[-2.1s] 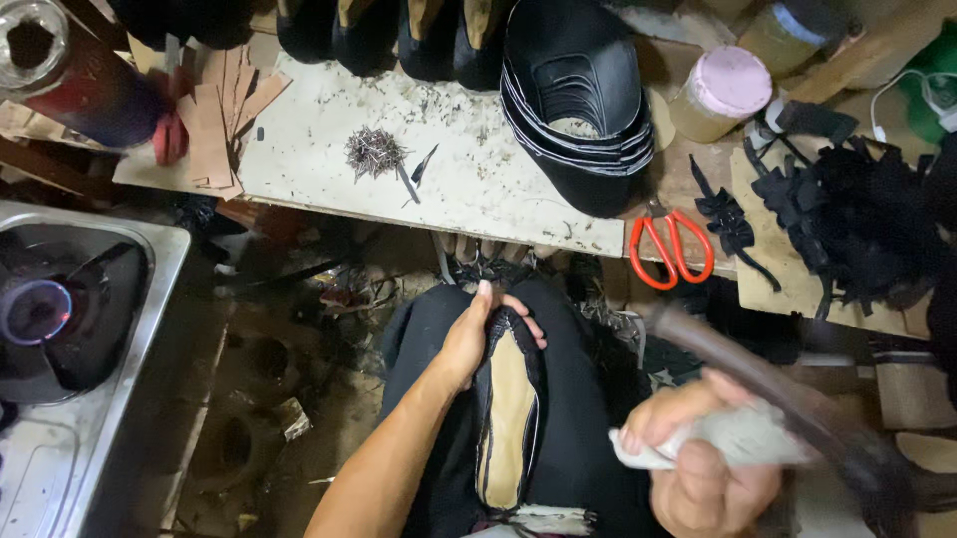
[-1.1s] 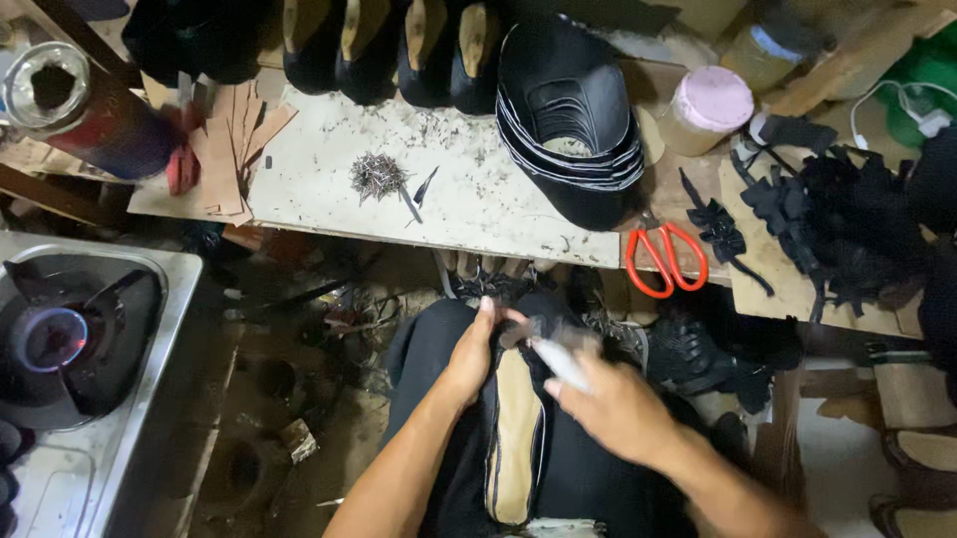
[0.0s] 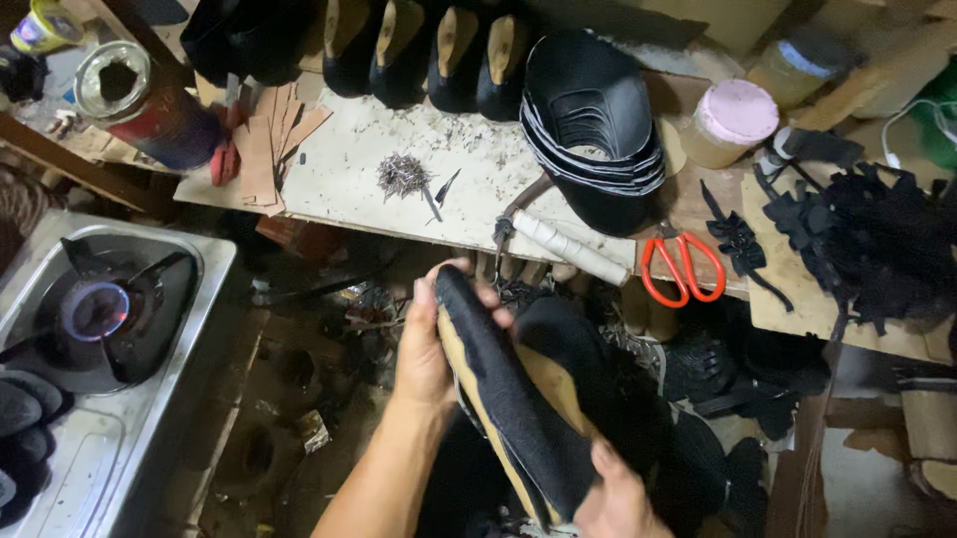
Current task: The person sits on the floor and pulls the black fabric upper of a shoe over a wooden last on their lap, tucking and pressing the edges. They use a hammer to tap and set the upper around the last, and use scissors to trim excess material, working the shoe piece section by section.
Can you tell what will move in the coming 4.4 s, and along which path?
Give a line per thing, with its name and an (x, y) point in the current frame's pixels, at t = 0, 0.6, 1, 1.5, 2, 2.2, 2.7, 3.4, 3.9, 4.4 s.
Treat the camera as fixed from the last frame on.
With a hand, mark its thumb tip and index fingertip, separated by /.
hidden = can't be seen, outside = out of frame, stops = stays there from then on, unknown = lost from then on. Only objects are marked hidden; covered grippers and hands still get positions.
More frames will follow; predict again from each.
black shoe on wooden last: (516, 396) (517, 426) (485, 448) (508, 458) (521, 455) (527, 455) (541, 457) (542, 459) (529, 459) (489, 434)
left hand: (420, 283)/(473, 267) (458, 309)/(508, 300) (444, 369)/(494, 378) (493, 406)/(516, 394) (518, 497)/(507, 371) (519, 490)/(510, 365) (545, 502)/(523, 370) (536, 471)/(545, 387) (524, 447)/(524, 373) (476, 383)/(475, 335)
right hand: (581, 448)/(559, 398) outside/(567, 528) outside outside/(468, 537) (520, 482)/(528, 372) (553, 469)/(533, 377) (553, 484)/(533, 400) (548, 465)/(539, 410) (542, 450)/(540, 394) outside/(549, 527)

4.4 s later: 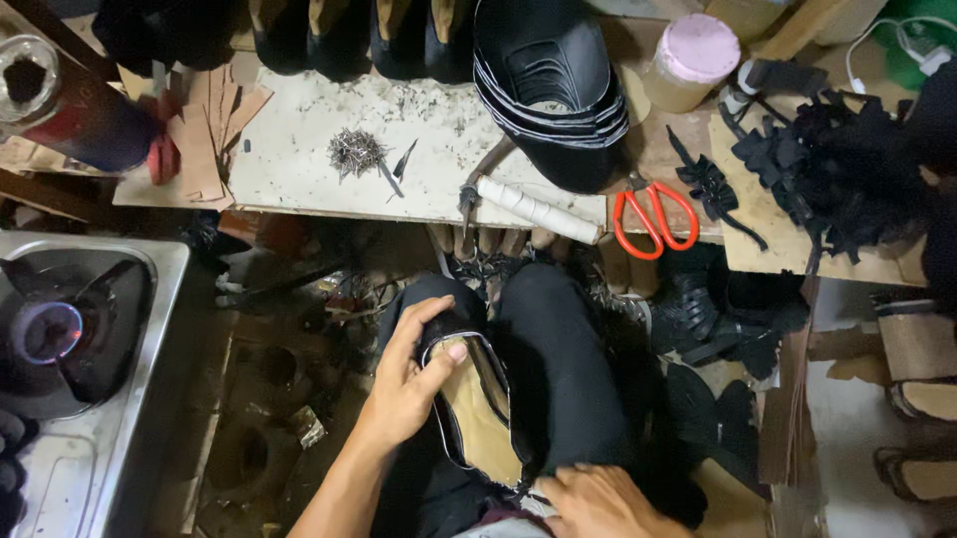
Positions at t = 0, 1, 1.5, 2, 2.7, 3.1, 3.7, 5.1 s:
black shoe on wooden last: (476, 403) (513, 415) (541, 418) (523, 417) (525, 419) (507, 409) (516, 422) (517, 428)
pincers with white wrapped handles: hidden (564, 412) (594, 407) (570, 396) (571, 403) (573, 392) (569, 433) (569, 423)
left hand: (457, 354)/(452, 307) (515, 394)/(505, 317) (547, 412)/(541, 332) (530, 392)/(519, 323) (521, 390)/(519, 333) (512, 365)/(514, 341) (507, 343)/(526, 350) (510, 341)/(526, 359)
right hand: (553, 522)/(549, 486) (581, 453)/(564, 407) (608, 426)/(587, 429) (568, 420)/(566, 413) (574, 428)/(556, 399) (574, 417)/(563, 401) (583, 455)/(558, 445) (600, 460)/(573, 398)

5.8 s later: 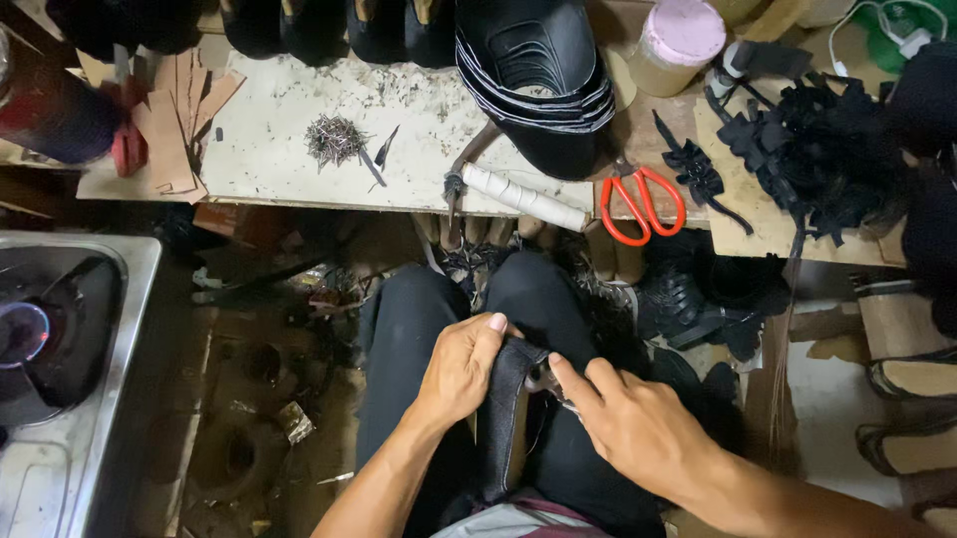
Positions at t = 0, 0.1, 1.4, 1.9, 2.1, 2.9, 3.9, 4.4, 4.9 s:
black shoe on wooden last: (507, 411) (508, 410) (487, 397) (515, 412) (508, 413) (516, 420) (532, 430) (526, 428) (472, 354)
pincers with white wrapped handles: (553, 389) (558, 387) (502, 291) (574, 397) (566, 399) (577, 430) (602, 437) (594, 442) (607, 387)
left hand: (498, 317)/(512, 342) (503, 317)/(514, 339) (475, 356)/(459, 305) (517, 392)/(503, 325) (509, 392)/(499, 329) (500, 341)/(525, 357) (532, 355)/(549, 367) (521, 365)/(532, 357) (443, 466)/(444, 374)
right hand: (589, 412)/(555, 355) (589, 407)/(561, 355) (518, 315)/(528, 300) (579, 407)/(566, 418) (563, 415)/(567, 438) (589, 452)/(561, 427) (616, 467)/(577, 428) (606, 469)/(574, 425) (615, 407)/(594, 381)

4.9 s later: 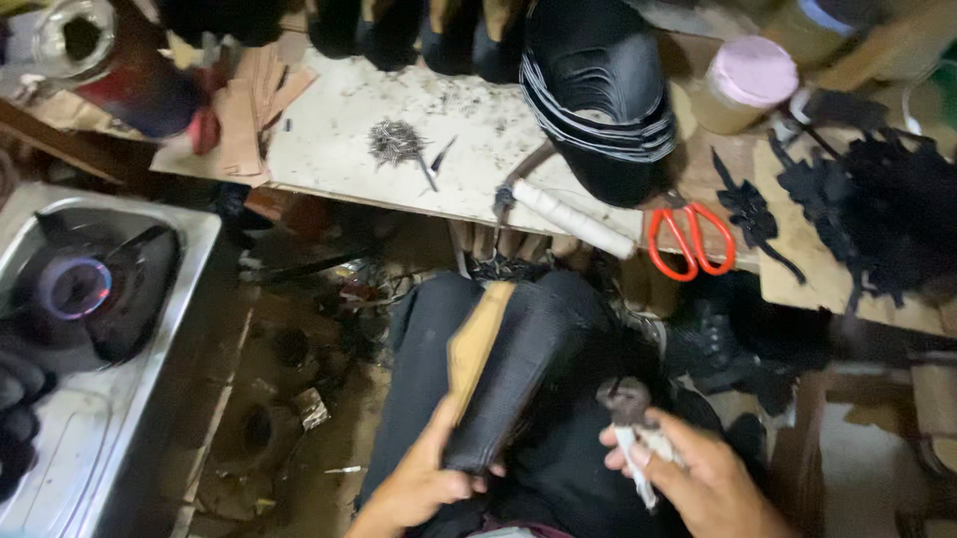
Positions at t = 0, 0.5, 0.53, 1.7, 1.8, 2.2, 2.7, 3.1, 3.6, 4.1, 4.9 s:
black shoe on wooden last: (501, 374) outside outside (498, 332) (499, 329) (509, 334) (511, 325) (519, 331) (521, 331) (523, 329) (508, 327)
pincers with white wrapped handles: (634, 427) (579, 438) (579, 437) (507, 405) (505, 405) (495, 395) (508, 382) (546, 372) (565, 362) (594, 364) (515, 369)
left hand: (461, 483)/(470, 389) (103, 318)/(0, 302) (87, 301)/outside (441, 375)/(452, 335) (447, 384)/(456, 340) (459, 377)/(467, 337) (475, 358)/(488, 324) (486, 360)/(500, 322) (503, 355)/(513, 314) (516, 347)/(522, 304) (472, 384)/(466, 319)
right hand: (641, 449)/(620, 418) (575, 448)/(576, 420) (574, 447)/(576, 420) (509, 424)/(500, 401) (508, 425)/(497, 394) (519, 426)/(503, 373) (531, 410)/(515, 360) (550, 400)/(541, 352) (572, 389)/(561, 348) (583, 370)/(586, 349) (530, 392)/(542, 385)

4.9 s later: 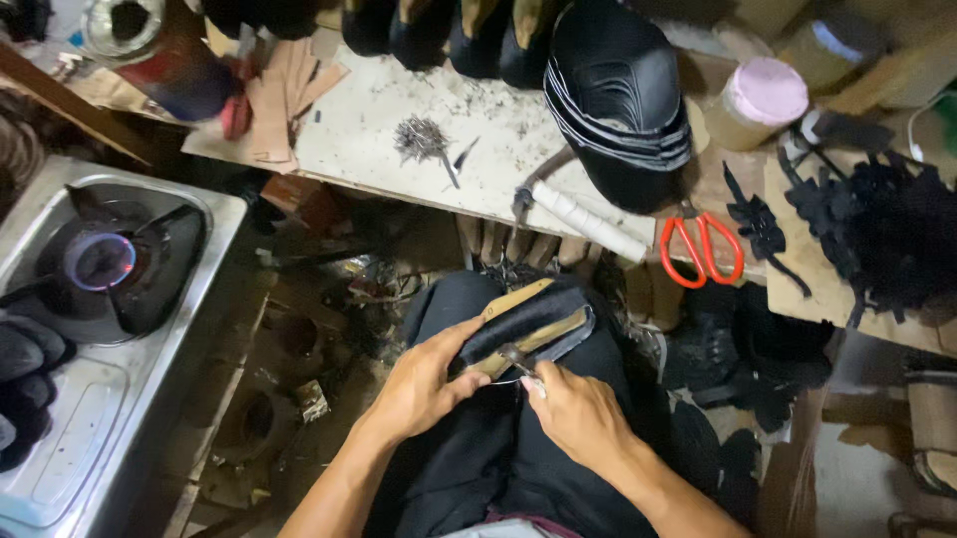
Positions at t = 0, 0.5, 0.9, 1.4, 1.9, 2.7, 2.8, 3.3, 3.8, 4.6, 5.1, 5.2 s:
black shoe on wooden last: (520, 329) (522, 329) (523, 328) (536, 331) (519, 346) (521, 345) (522, 345) (534, 345) (532, 340) (542, 337) (540, 329) (534, 331)
pincers with white wrapped handles: (525, 371) (529, 415) (493, 385) (500, 454) (554, 424) (526, 402) (525, 401) (559, 399) (563, 388) (608, 403) (566, 372) (565, 367)
left hand: (482, 383)/(480, 319) (483, 377)/(479, 313) (473, 381)/(478, 311) (566, 333)/(572, 272) (484, 386)/(486, 333) (478, 402)/(495, 344) (490, 388)/(502, 334) (502, 379)/(522, 329) (514, 370)/(528, 314) (533, 355)/(537, 296) (529, 354)/(535, 292) (506, 365)/(514, 300)
right hand: (538, 394)/(551, 388) (519, 408)/(527, 389) (504, 406)/(518, 400) (499, 460)/(517, 463) (550, 442)/(542, 435) (534, 431)/(538, 390) (533, 428)/(538, 390) (559, 419)/(554, 384) (568, 410)/(571, 372) (594, 409)/(600, 384) (561, 383)/(575, 389) (562, 379)/(577, 390)

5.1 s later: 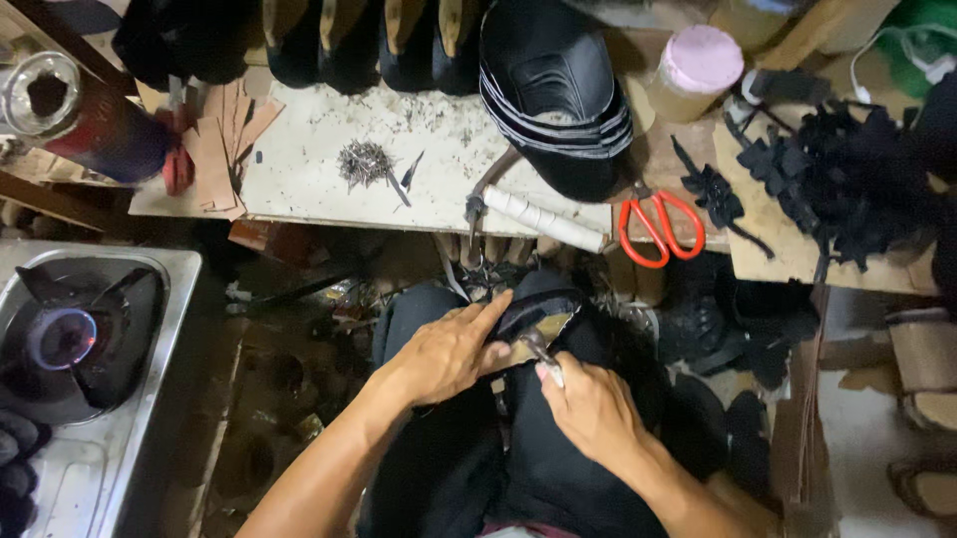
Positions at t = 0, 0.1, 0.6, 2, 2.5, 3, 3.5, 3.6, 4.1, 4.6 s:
black shoe on wooden last: (511, 326) (506, 329) (489, 335) (536, 441) (538, 447) (534, 442) (524, 436) (528, 436) (546, 430) (543, 435)
pincers with white wrapped handles: (547, 363) (547, 358) (557, 405) (578, 417) (583, 424) (564, 418) (714, 503) (553, 418) (581, 392) (592, 401)
left hand: (504, 353)/(502, 289) (482, 367)/(482, 301) (409, 379)/(419, 336) (517, 348)/(537, 357) (525, 351)/(545, 366) (513, 347)/(536, 362) (496, 339)/(520, 353) (495, 339)/(520, 350) (558, 400)/(553, 325) (555, 388)/(559, 332)
right hand: (543, 375)/(559, 379) (545, 371)/(562, 379) (529, 407)/(533, 406) (586, 431)/(571, 438) (586, 445)/(600, 443) (560, 429)/(573, 423) (614, 452)/(597, 446) (566, 437)/(566, 440) (621, 428)/(591, 368) (606, 433)/(584, 374)

